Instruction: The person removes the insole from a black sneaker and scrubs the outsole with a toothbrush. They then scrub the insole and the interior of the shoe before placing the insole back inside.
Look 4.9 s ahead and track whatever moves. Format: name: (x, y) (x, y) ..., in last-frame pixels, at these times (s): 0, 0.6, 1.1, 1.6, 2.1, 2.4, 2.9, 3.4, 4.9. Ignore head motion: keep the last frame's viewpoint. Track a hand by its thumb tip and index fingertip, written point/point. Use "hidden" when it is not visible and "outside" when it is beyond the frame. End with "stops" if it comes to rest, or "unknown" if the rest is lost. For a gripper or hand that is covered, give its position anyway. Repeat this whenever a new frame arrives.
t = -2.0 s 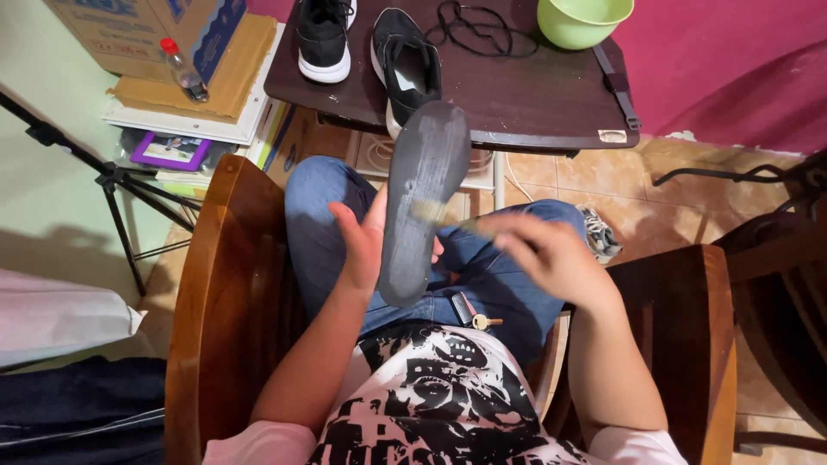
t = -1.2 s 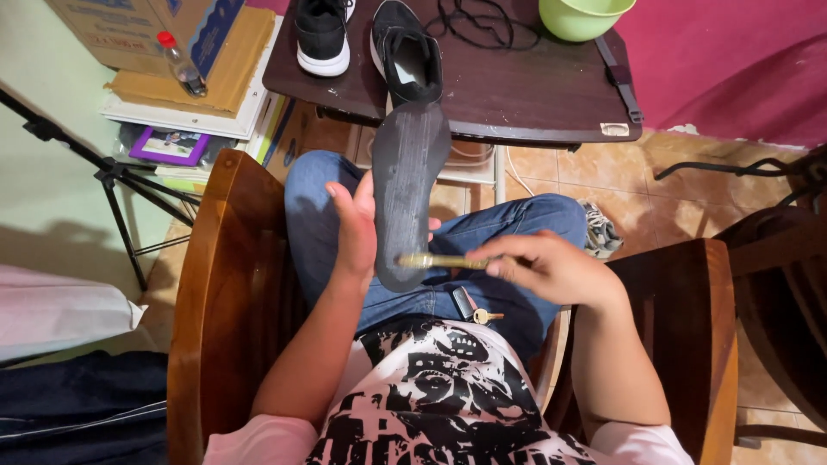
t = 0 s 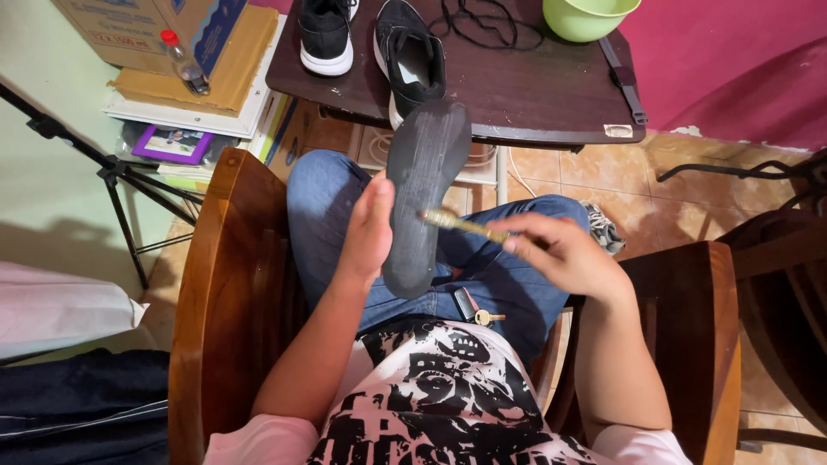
dark gray insole: (419, 195) (419, 191) (420, 190) (423, 188) (408, 182) (420, 184) (454, 152) (454, 167) (444, 182)
yellow toothbrush: (472, 227) (476, 238) (491, 193) (492, 208) (464, 210) (447, 203) (472, 175) (471, 205) (450, 235)
left hand: (384, 182)/(403, 164) (397, 185)/(402, 156) (401, 186)/(403, 156) (402, 187)/(402, 155) (381, 182)/(374, 155) (394, 186)/(397, 154) (445, 230)/(431, 182) (435, 228)/(432, 177) (352, 199)/(432, 179)
right hand: (506, 245)/(486, 229) (507, 257)/(490, 243) (520, 220)/(505, 198) (511, 224)/(497, 205) (466, 247)/(459, 227) (448, 244)/(443, 243) (458, 222)/(454, 213) (492, 225)/(480, 206) (479, 254)/(465, 240)

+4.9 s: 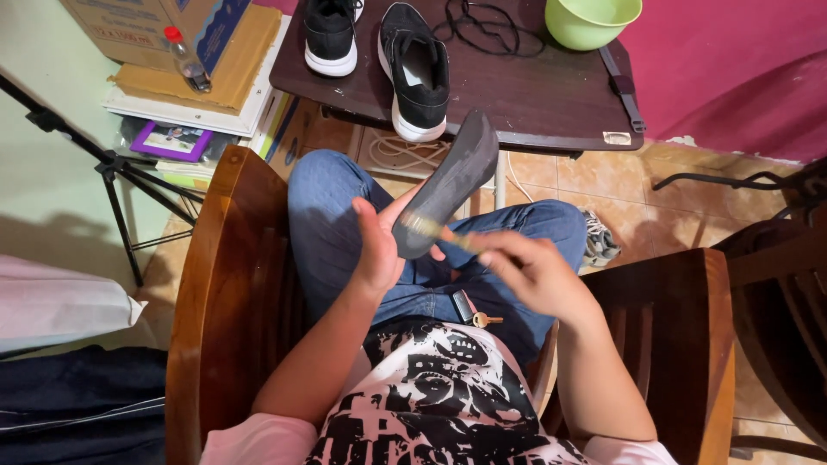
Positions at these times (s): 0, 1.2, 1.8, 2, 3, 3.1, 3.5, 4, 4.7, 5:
dark gray insole: (447, 185) (443, 175) (434, 171) (430, 166) (419, 150) (414, 156) (426, 137) (425, 144) (424, 149) (407, 147)
yellow toothbrush: (452, 238) (439, 237) (437, 226) (422, 245) (465, 201) (456, 210) (440, 239) (456, 230) (468, 219) (449, 247)
left hand: (356, 200)/(434, 182) (336, 209)/(426, 175) (337, 213)/(421, 174) (333, 207)/(416, 170) (341, 183)/(401, 156) (354, 178)/(398, 157) (376, 178)/(391, 159) (379, 180)/(393, 160) (381, 180)/(398, 164) (369, 175)/(387, 154)
right hand: (481, 257)/(467, 243) (467, 255)/(454, 239) (448, 243)/(435, 223) (450, 262)/(437, 245) (484, 232)/(474, 215) (479, 238)/(468, 221) (468, 252)/(458, 243) (480, 244)/(470, 231) (486, 237)/(476, 220) (480, 261)/(470, 248)

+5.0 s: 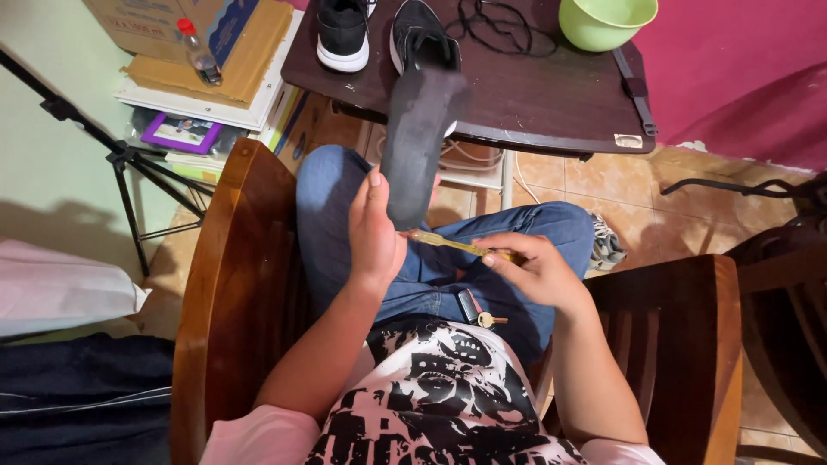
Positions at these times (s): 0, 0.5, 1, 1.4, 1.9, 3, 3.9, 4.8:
dark gray insole: (417, 145) (417, 136) (421, 127) (374, 96) (410, 91) (495, 180) (494, 120) (492, 71)
yellow toothbrush: (456, 245) (463, 220) (559, 154) (533, 118) (525, 95) stops
black sneaker without laces: (423, 49) (423, 49) (423, 49) (423, 49) (423, 49) (423, 49) (428, 68) (439, 76)
left hand: (379, 171)/(396, 151) (384, 182)/(397, 158) (385, 179)/(401, 154) (363, 183)/(369, 153) (423, 197)/(394, 154) (487, 260)/(478, 221) (419, 130)/(419, 71) (453, 51)/(434, 31)
right hand: (487, 260)/(477, 247) (483, 239)/(474, 221) (561, 194)/(566, 171) (545, 151)/(544, 128) (522, 120)/(530, 93) (472, 213)/(519, 169) (486, 153)/(513, 108) (478, 72)/(515, 71)

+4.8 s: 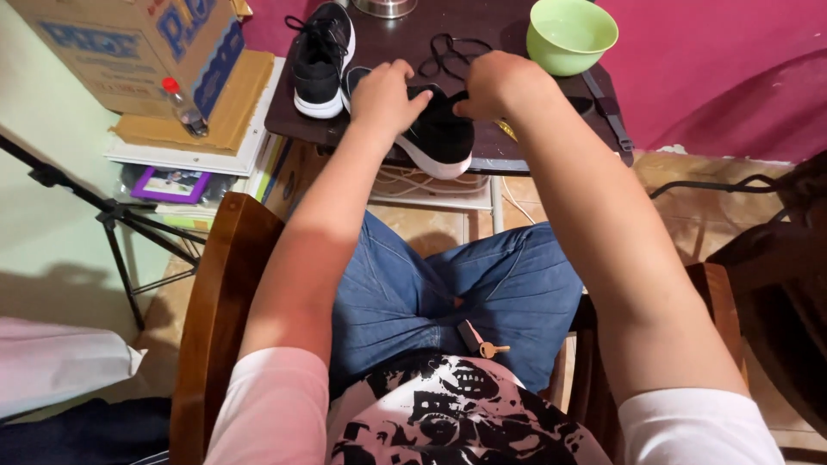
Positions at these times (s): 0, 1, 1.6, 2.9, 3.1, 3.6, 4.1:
dark gray insole: (468, 108) (470, 140) (451, 141) (446, 140) (446, 145) (444, 157) (440, 159)
black sneaker without laces: (416, 123) (428, 134) (428, 132) (427, 136) (424, 138) (430, 136) (439, 138)
left hand: (429, 92)/(410, 76) (421, 102)/(415, 105) (426, 111)/(418, 111) (425, 118)/(418, 114) (424, 118)/(418, 114) (429, 121)/(422, 120) (433, 174)/(390, 148)
right hand: (454, 111)/(490, 107) (471, 168)/(483, 119) (469, 166)/(475, 155) (466, 154)/(459, 145) (465, 149)/(462, 148) (441, 186)/(452, 185) (436, 216)/(436, 180)

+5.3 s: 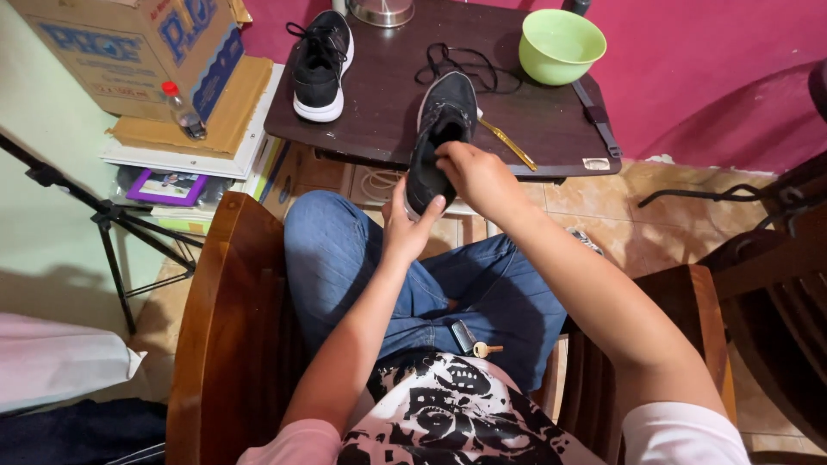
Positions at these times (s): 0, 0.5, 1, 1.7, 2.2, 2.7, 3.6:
black sneaker without laces: (439, 139) (439, 143) (438, 142) (442, 138) (448, 141) (447, 135) (459, 143)
left hand: (443, 199)/(408, 175) (437, 197)/(406, 177) (434, 196)/(403, 177) (433, 199)/(405, 173) (429, 188)/(407, 162) (428, 187)/(408, 156) (430, 197)/(414, 159)
right hand: (442, 164)/(441, 153) (436, 186)/(432, 181) (443, 181)/(444, 179) (437, 193)/(443, 200) (445, 206)/(429, 184) (435, 218)/(434, 190) (419, 215)/(435, 158)

